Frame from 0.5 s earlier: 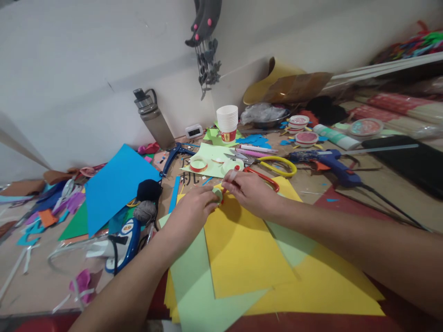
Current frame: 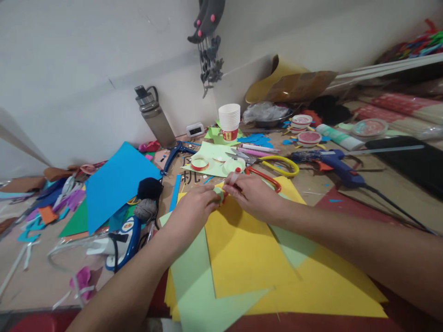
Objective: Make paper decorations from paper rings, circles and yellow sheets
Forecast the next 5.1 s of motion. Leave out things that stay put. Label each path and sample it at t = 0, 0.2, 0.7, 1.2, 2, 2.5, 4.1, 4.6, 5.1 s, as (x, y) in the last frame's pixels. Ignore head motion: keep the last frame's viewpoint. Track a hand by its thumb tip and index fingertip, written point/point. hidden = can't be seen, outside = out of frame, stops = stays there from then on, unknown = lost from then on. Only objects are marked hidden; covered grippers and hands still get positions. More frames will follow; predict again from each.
red and translucent pen: (231, 183) (231, 182) (235, 179) (228, 191) (227, 199) (220, 207) (232, 194) (234, 196) (224, 180)
left hand: (219, 203)/(223, 204) (219, 203)/(223, 204) (218, 202)/(222, 202) (215, 202)/(220, 208) (213, 205)/(219, 209) (207, 205)/(215, 208) (217, 204)/(219, 203) (223, 217)/(224, 200) (235, 222)/(231, 204)
right hand: (224, 185)/(227, 194) (225, 184)/(227, 194) (228, 183)/(230, 192) (220, 200)/(222, 209) (224, 201)/(225, 210) (210, 211)/(207, 215) (222, 192)/(213, 189) (222, 194)/(215, 191) (209, 183)/(210, 187)

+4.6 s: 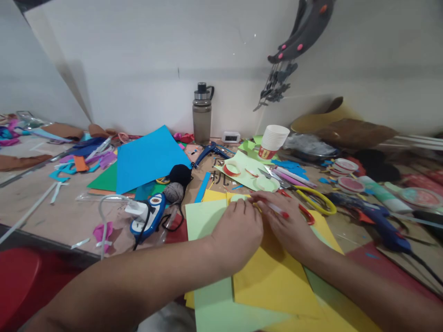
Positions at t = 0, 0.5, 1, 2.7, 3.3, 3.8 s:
red and translucent pen: (271, 207) (268, 188) (250, 178) hidden (227, 187) (229, 181)
left hand: (251, 223)/(254, 208) (260, 233)/(259, 215) (262, 233)/(259, 215) (261, 236)/(266, 224) (262, 237)/(263, 222) (262, 235)/(263, 219)
right hand: (259, 201)/(249, 196) (252, 186)/(246, 190) (239, 181)/(241, 193) unknown

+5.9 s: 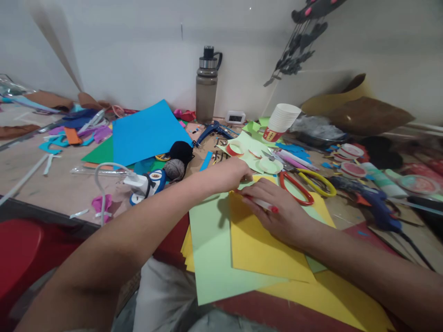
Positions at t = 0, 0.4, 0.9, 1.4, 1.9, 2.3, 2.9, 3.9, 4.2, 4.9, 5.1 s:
red and translucent pen: (258, 201) (255, 198) (293, 185) (313, 168) (332, 164) (339, 154) (325, 158) (319, 160) (291, 173) (282, 178) (278, 182)
red paper ring topped with a green circle: (244, 184) (244, 184) (244, 184) (242, 179) (227, 148) (226, 152) (255, 176) (262, 180) (262, 180) (256, 179) (257, 179)
small yellow paper sheet: (262, 236) (262, 236) (262, 236) (262, 236) (262, 236) (262, 236) (262, 236) (262, 236) (267, 226) (248, 218) (247, 219)
left hand: (236, 182)/(246, 187) (235, 184)/(245, 190) (239, 179)/(252, 185) (252, 187)/(258, 165) (240, 138)/(236, 136) (245, 144)/(237, 146) (270, 189)/(273, 169) (255, 180)/(252, 162) (250, 193)/(251, 168) (238, 188)/(243, 163) (239, 190)/(243, 164)
right hand: (246, 199)/(239, 199) (246, 196)/(239, 198) (273, 185)/(266, 191) (300, 161)/(289, 176) (317, 157)/(300, 176) (332, 147)/(313, 150) (318, 150)/(300, 153) (308, 155)/(293, 158) (281, 168)/(271, 164) (264, 183)/(264, 164) (260, 189)/(261, 168)

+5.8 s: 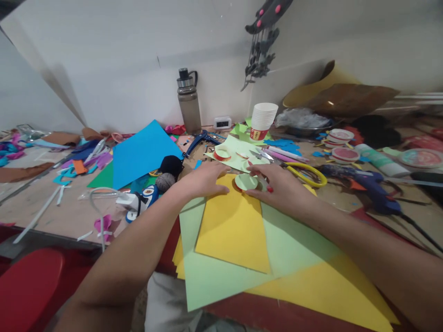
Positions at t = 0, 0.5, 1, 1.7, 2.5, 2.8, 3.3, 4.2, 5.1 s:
red and translucent pen: (264, 181) (262, 180) (278, 163) (271, 169) (272, 172) (271, 173) (268, 178) (258, 187) (268, 187)
left hand: (230, 188)/(232, 169) (239, 187)/(251, 188) (239, 190)/(252, 186) (242, 191)/(256, 187) (240, 192)/(253, 185) (238, 193)/(250, 187) (237, 195)/(251, 187) (227, 189)/(245, 189) (230, 190)/(250, 185)
right hand: (248, 189)/(247, 170) (251, 187)/(247, 166) (266, 160)/(259, 169) (264, 166)/(262, 175) (262, 172)/(269, 183) (262, 172)/(268, 184) (260, 175)/(262, 186) (248, 185)/(244, 191) (254, 186)/(251, 191)

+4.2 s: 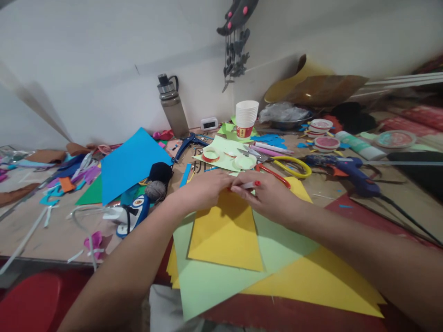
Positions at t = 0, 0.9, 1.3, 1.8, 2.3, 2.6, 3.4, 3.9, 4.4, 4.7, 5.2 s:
red and translucent pen: (245, 186) (254, 186) (243, 202) (240, 201) (269, 173) (261, 174) (253, 178) (253, 180) (243, 160) (219, 164) (213, 170)
left hand: (217, 192)/(234, 189) (220, 192)/(239, 185) (220, 192)/(240, 178) (221, 194)/(239, 180) (218, 197)/(238, 190) (217, 197)/(239, 189) (227, 196)/(236, 191) (251, 211)/(240, 190) (249, 213)/(247, 192) (252, 213)/(246, 194) (254, 213)/(247, 194)
right hand: (235, 186)/(233, 192) (240, 186)/(239, 191) (235, 200)/(229, 202) (232, 198)/(232, 204) (252, 172)/(256, 184) (246, 172)/(239, 170) (243, 174)/(237, 175) (243, 175)/(237, 177) (230, 160)/(230, 175) (209, 165)/(220, 176) (206, 173)/(218, 179)

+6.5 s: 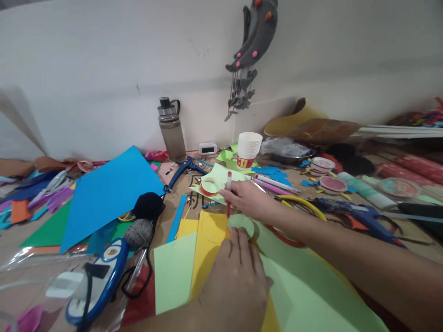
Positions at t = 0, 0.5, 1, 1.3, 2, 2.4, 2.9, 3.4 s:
red and translucent pen: (229, 194) (228, 195) (233, 192) (241, 190) (257, 194) (263, 201) (288, 192) (300, 198)
red paper ring topped with a green circle: (241, 226) (241, 226) (241, 226) (241, 226) (241, 226) (241, 226) (239, 223) (201, 181)
left hand: (268, 271)/(252, 241) (268, 271)/(251, 241) (268, 271)/(252, 241) (268, 272)/(252, 241) (264, 269)/(252, 241) (264, 267)/(250, 241) (244, 237)/(248, 208) (210, 190)/(199, 170)
right hand: (220, 191)/(231, 202) (219, 191)/(229, 203) (225, 187)/(233, 200) (231, 186)/(242, 199) (247, 190)/(257, 204) (254, 195)/(264, 211) (279, 183)/(280, 202) (291, 193)/(272, 191)

